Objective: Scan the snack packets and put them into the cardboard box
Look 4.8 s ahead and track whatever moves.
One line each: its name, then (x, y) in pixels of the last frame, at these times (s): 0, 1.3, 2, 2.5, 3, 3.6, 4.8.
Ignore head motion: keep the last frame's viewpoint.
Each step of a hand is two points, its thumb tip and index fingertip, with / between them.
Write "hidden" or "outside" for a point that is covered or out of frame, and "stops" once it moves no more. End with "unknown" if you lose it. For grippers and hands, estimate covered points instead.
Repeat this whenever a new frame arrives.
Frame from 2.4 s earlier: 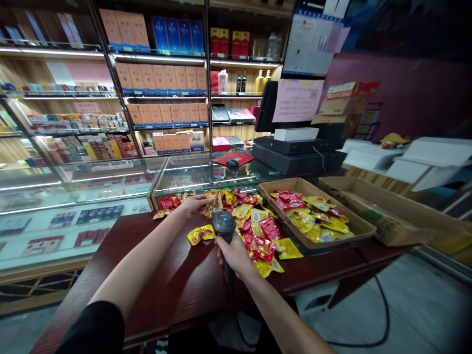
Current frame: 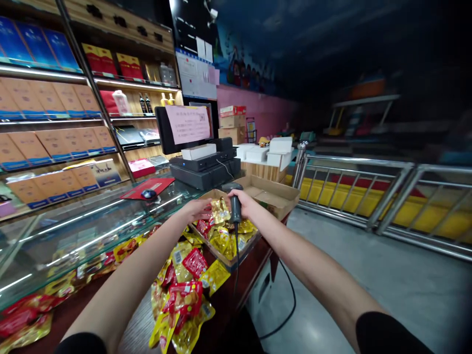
handheld barcode scanner: (235, 204) (131, 307) (129, 297) (133, 284) (132, 295) (116, 347) outside
yellow snack packet: hidden outside (70, 334) (85, 316) (89, 292) (93, 282) (91, 285)
left hand: (213, 200)/(214, 202) (101, 340)/(98, 328) (97, 310)/(101, 305) (102, 300)/(107, 291) (102, 279)/(102, 277) (105, 272)/(104, 269) (105, 274)/(104, 271)
right hand: (228, 196)/(232, 197) (117, 300)/(117, 302) (118, 291)/(109, 291) (121, 282)/(112, 281) (116, 295)/(113, 289) outside/(102, 352) outside

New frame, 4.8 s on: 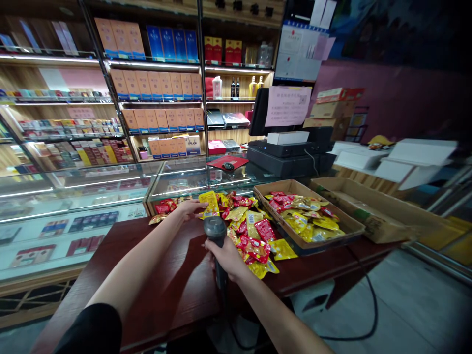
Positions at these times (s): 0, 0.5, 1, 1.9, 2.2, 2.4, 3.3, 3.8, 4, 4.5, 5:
handheld barcode scanner: (217, 244) (270, 210) (311, 183) (245, 247) (221, 231) (226, 232) (223, 258) (223, 261) (223, 259) (224, 257) (253, 214)
yellow snack packet: (209, 205) (219, 209) (240, 203) (278, 192) stops
red snack packet: hidden hidden hidden (224, 238) (205, 229) (205, 231) (206, 212) (208, 207) (208, 208) (207, 208) (226, 210)
left hand: (210, 205)/(207, 203) (223, 204)/(221, 205) (284, 180)/(284, 183) (230, 263)/(234, 242) (206, 239)/(204, 228) (203, 237)/(204, 228) (207, 214)/(204, 213) (208, 208)/(206, 206) (208, 208)/(205, 208) (209, 208)/(205, 208) (223, 207)/(224, 206)

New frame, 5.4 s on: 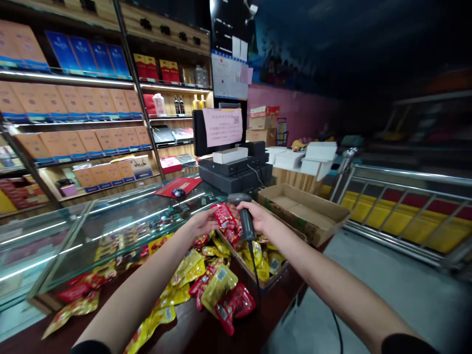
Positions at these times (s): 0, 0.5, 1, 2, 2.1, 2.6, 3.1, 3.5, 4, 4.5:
handheld barcode scanner: (246, 218) (247, 214) (178, 292) (170, 301) (175, 296) (181, 293) (175, 296) (174, 294) (174, 295) (171, 289)
red snack packet: (228, 222) (233, 232) stops
yellow snack packet: hidden hidden (147, 284) (148, 258) (157, 251) (165, 237) (164, 240) stops
left hand: (217, 209)/(222, 212) (212, 210)/(215, 214) (140, 298)/(144, 286) (148, 265)/(151, 259) (156, 257)/(158, 251) (161, 240)/(164, 237) (160, 241)/(163, 238) (161, 241)/(165, 239) (161, 240)/(165, 235) (159, 239)/(163, 235)
right hand: (238, 210)/(233, 208) (240, 207)/(235, 205) (163, 294)/(158, 291) (153, 308)/(158, 304) (159, 303)/(165, 300) (169, 301)/(173, 301) (162, 302)/(165, 309) (159, 297)/(163, 307) (157, 300)/(163, 313) (156, 291)/(162, 301)

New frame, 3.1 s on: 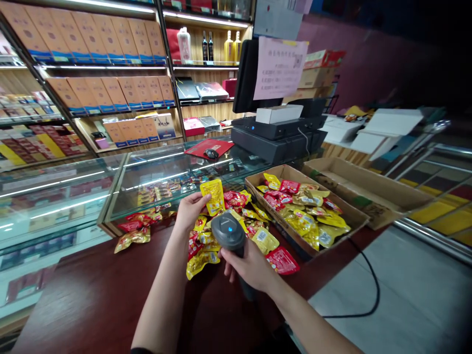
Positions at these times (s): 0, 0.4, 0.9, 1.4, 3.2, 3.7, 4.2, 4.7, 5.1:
handheld barcode scanner: (234, 249) (234, 247) (235, 248) (230, 243) (343, 176) (274, 204) (244, 223) (247, 226) (239, 238)
yellow snack packet: (213, 197) (213, 199) (212, 198) (210, 197) (305, 188) hidden hidden hidden hidden
pale gold snack packet: (228, 225) (228, 225) (228, 225) (228, 225) (228, 225) (228, 225) (224, 225) (220, 223) (209, 216)
left hand: (211, 196)/(211, 195) (212, 197)/(211, 196) (211, 197)/(211, 192) (209, 195)/(209, 192) (308, 173)/(298, 168) (233, 200)/(230, 193) (218, 228)/(210, 229) (212, 224)/(205, 224) (206, 212)/(202, 206)
right hand: (222, 251)/(223, 257) (221, 247)/(223, 256) (220, 249)/(225, 261) (216, 241)/(221, 250) (336, 167)/(329, 166) (267, 193)/(260, 190) (234, 216)/(232, 215) (236, 222)/(235, 221) (230, 235)/(226, 230)

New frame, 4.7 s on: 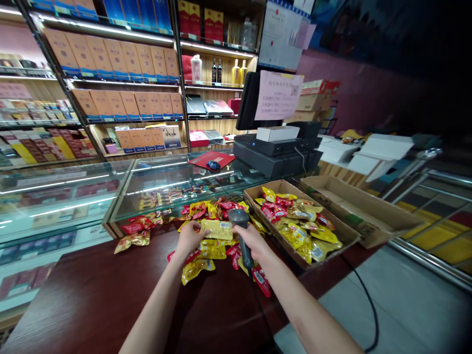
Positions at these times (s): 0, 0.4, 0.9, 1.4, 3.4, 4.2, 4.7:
handheld barcode scanner: (242, 234) (234, 245) (224, 259) (222, 262) (309, 191) (258, 219) (218, 247)
pale gold snack packet: (217, 230) (207, 222) (201, 218) (201, 218) (285, 187) hidden hidden
left hand: (209, 231)/(202, 230) (205, 218)/(201, 213) (200, 212)/(196, 210) (198, 211)/(197, 207) (284, 177)/(278, 176) (224, 206)/(220, 200) unknown
right hand: (232, 229)/(231, 228) (225, 241)/(222, 236) (213, 259)/(214, 262) (209, 260)/(214, 269) (301, 180)/(295, 180) (248, 207)/(245, 206) (209, 241)/(205, 238)

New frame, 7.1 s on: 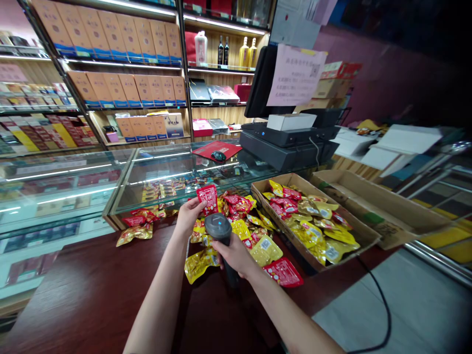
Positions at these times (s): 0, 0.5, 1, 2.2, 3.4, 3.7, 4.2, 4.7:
handheld barcode scanner: (223, 243) (223, 243) (234, 230) (369, 196) (221, 233) (219, 230) (220, 230) (229, 232)
red snack packet: (207, 200) (208, 200) (208, 200) (343, 189) hidden hidden hidden hidden
yellow snack packet: hidden hidden hidden hidden (196, 226) (198, 225) (197, 237) (202, 220)
left hand: (207, 201)/(207, 198) (208, 202)/(208, 199) (209, 203)/(210, 200) (322, 182)/(317, 176) (191, 218)/(190, 212) (191, 222)/(191, 211) (197, 233)/(198, 224) unknown
right hand: (213, 243)/(214, 248) (213, 243)/(215, 250) (225, 228)/(223, 224) (362, 184)/(353, 181) (213, 226)/(209, 223) (210, 224)/(208, 221) (213, 222)/(210, 216) (222, 227)/(216, 220)

